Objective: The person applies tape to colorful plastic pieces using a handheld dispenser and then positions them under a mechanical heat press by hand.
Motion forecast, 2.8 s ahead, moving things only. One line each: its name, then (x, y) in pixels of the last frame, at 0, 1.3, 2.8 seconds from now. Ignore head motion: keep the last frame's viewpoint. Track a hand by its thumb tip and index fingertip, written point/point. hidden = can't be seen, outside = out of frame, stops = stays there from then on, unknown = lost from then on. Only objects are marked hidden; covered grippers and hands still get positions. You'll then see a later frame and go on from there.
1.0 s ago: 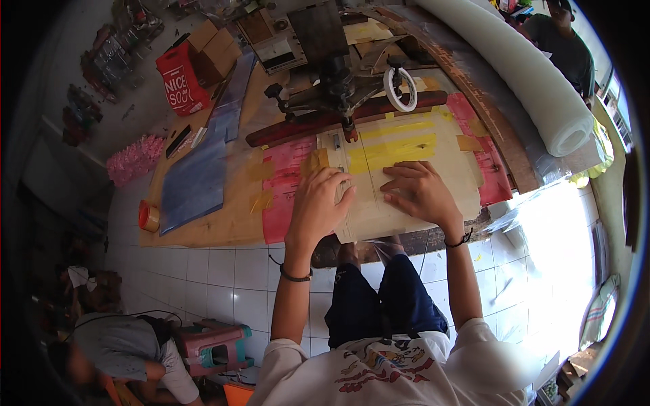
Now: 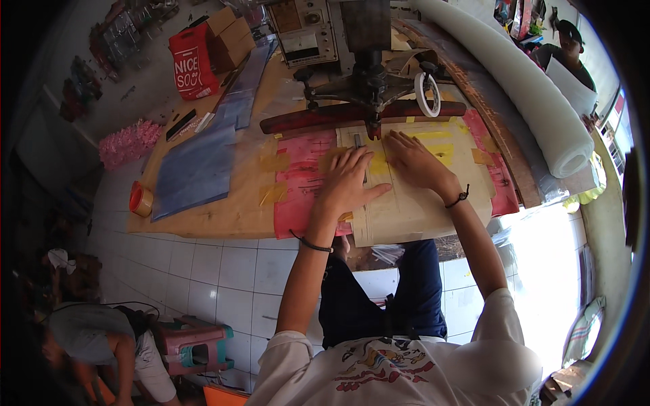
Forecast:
left hand: (387, 188)/(369, 152) (374, 183)/(378, 179) (376, 178)/(380, 177)
right hand: (393, 158)/(387, 142) (454, 214)/(457, 210) (476, 223)/(477, 215)

